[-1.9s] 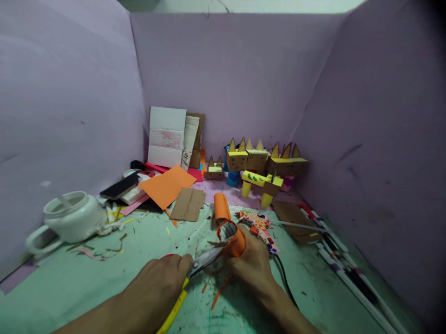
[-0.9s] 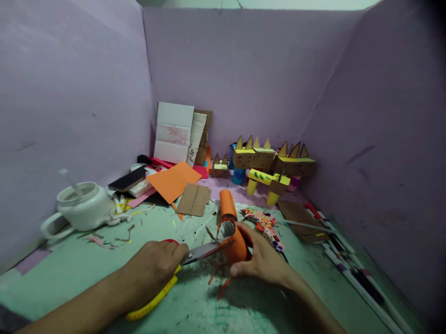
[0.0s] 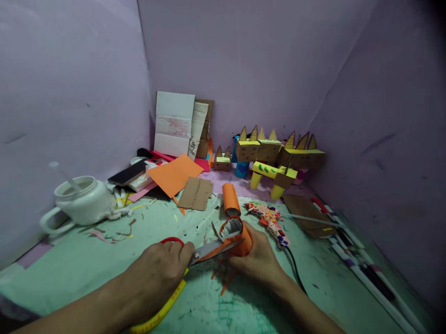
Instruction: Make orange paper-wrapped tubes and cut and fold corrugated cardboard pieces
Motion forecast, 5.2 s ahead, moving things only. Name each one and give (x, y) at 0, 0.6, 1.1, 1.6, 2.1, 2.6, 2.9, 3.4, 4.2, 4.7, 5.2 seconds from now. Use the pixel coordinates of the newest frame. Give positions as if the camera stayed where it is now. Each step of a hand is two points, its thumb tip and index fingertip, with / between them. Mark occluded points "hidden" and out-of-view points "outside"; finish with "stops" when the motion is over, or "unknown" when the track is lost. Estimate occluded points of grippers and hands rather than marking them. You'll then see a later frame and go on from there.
scissors with red and yellow handles: (192, 257) (193, 260) (193, 264) (197, 264) (197, 265) (186, 263) (188, 269) (188, 271) (190, 268) (189, 267) (194, 266)
orange paper-wrapped tube: (238, 237) (237, 233) (238, 234) (237, 232) (238, 232) (239, 246) (237, 252) (237, 249) (240, 240) (239, 239) (238, 236)
left hand: (172, 262)/(187, 262) (173, 266)/(191, 260) (174, 269)/(190, 269) (176, 271)/(194, 265) (173, 277)/(189, 276) (170, 257)/(186, 253) (169, 262)/(186, 257) (167, 266)/(182, 272) (165, 267)/(181, 268) (166, 269)/(181, 273) (170, 273)/(189, 267)
right hand: (231, 255)/(228, 239) (233, 251)/(229, 233) (237, 251)/(230, 228) (235, 243)/(233, 226) (234, 242)/(235, 227) (228, 272)/(222, 251) (223, 268)/(220, 248) (227, 268)/(222, 253) (231, 250)/(227, 235) (227, 250)/(225, 235) (235, 247)/(230, 230)

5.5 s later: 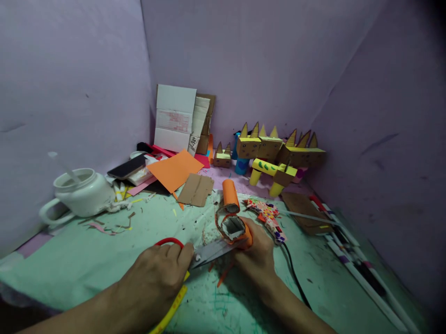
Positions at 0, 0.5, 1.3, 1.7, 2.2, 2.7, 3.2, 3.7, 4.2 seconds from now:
scissors with red and yellow handles: (193, 259) (183, 253) (183, 259) (183, 261) (188, 254) (192, 258) (194, 254) (204, 247) (183, 198)
orange paper-wrapped tube: (238, 231) (231, 234) (232, 241) (234, 241) (233, 234) (233, 236) (236, 232) (237, 230) (247, 221)
left hand: (167, 269)/(190, 259) (166, 252)/(181, 259) (167, 252)/(179, 256) (166, 252)/(177, 259) (173, 247)/(186, 238) (168, 259)/(190, 252) (170, 260)/(185, 264) (187, 243)/(198, 243) (178, 205)/(183, 203)
right hand: (233, 241)/(228, 225) (226, 250)/(223, 223) (220, 261)/(221, 244) (225, 261)/(223, 245) (221, 250)/(223, 237) (224, 250)/(222, 236) (230, 246)/(227, 228) (232, 242)/(230, 231) (234, 234)/(235, 222)

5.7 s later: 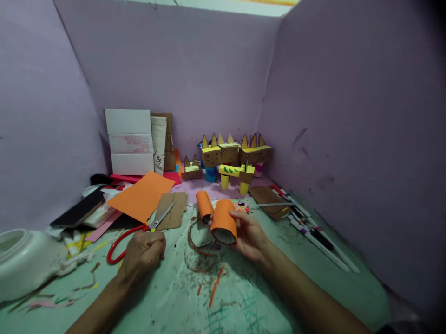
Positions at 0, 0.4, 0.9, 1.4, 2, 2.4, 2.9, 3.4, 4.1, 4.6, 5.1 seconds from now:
orange paper-wrapped tube: (224, 222) (223, 228) (205, 232) (212, 238) (203, 241) (203, 241) (191, 233) (185, 226) (187, 224) stops
colorful patterned hot glue gun: (242, 211) (242, 211) (242, 211) (242, 211) (242, 211) (242, 211) (242, 211) (248, 200) (240, 207) (233, 223) (233, 221)
left hand: (159, 243)/(156, 257) (182, 243)/(176, 252) (210, 244)/(210, 224) (216, 256)/(211, 229) (217, 254)/(211, 230) (214, 248)/(212, 231) (203, 237)/(201, 223) (195, 228)/(193, 216) (194, 226)/(193, 217) (191, 224)/(190, 213) (189, 225)/(188, 213)
right hand: (229, 214)/(217, 209) (225, 213)/(213, 215) (219, 215)/(200, 242) (208, 248)/(203, 229) (206, 269)/(203, 224) (206, 250)/(201, 228) (239, 214)/(259, 230) (243, 219)/(247, 220) (246, 224)/(237, 221) (238, 240)/(243, 245) (238, 240)/(243, 245)

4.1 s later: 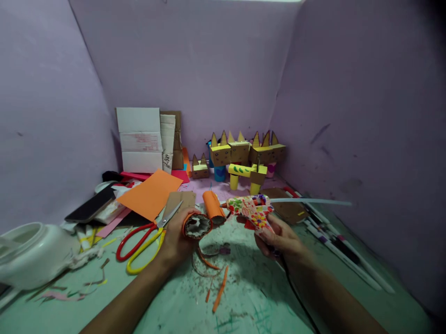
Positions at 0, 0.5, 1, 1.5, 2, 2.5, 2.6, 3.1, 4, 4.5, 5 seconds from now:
orange paper-wrapped tube: (196, 225) (196, 222) (195, 223) (195, 224) (196, 223) (197, 222) (197, 222) (194, 216) (216, 240) (218, 252) (213, 249)
colorful patterned hot glue gun: (252, 210) (245, 227) (245, 225) (244, 227) (244, 229) (243, 232) (243, 232) (260, 205) (252, 217) stops
left hand: (203, 228)/(202, 217) (200, 225)/(198, 213) (198, 226)/(197, 214) (197, 225)/(196, 213) (197, 227)/(197, 213) (197, 227)/(198, 214) (197, 227)/(198, 214) (200, 226)/(196, 210) (224, 269)/(223, 227) (226, 273)/(225, 237) (224, 269)/(224, 232)
right hand: (260, 229)/(249, 225) (251, 246)/(256, 251) (250, 246)/(256, 251) (251, 245)/(255, 252) (249, 248)/(248, 251) (249, 250)/(249, 254) (249, 250)/(250, 256) (260, 220)/(255, 220) (217, 290)/(210, 218) (215, 280)/(208, 234) (219, 301)/(208, 228)

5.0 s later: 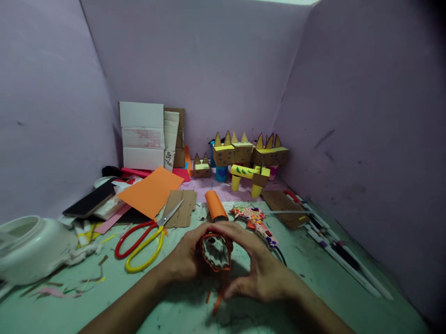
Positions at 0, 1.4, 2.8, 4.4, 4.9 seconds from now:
orange paper-wrapped tube: (216, 250) (220, 243) (262, 236) (246, 234) (244, 231)
orange paper-wrapped tube: (216, 206) (216, 206) hidden (221, 225) (221, 225)
right hand: (223, 304)/(213, 229) (241, 233)/(220, 225) (252, 249)/(249, 227) (238, 247)/(239, 230) (236, 246)/(236, 227)

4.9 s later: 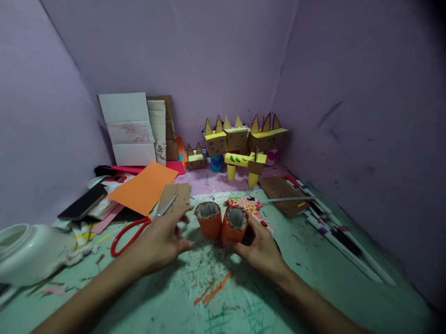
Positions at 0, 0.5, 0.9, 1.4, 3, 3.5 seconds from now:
orange paper-wrapped tube: (234, 225) (232, 230) (232, 230) (233, 210) (214, 179) (214, 179)
orange paper-wrapped tube: (209, 220) (207, 235) (209, 236) (192, 224) (198, 225) (193, 230)
left hand: (185, 250)/(190, 222) (211, 252)/(211, 230) (212, 255)/(212, 238) (202, 242)/(200, 221) (181, 220)/(183, 234) (198, 248)/(189, 214)
right hand: (226, 240)/(226, 220) (225, 250)/(223, 226) (225, 250)/(221, 227) (220, 226)/(223, 204) (201, 215)/(195, 215) (190, 248)/(184, 214)

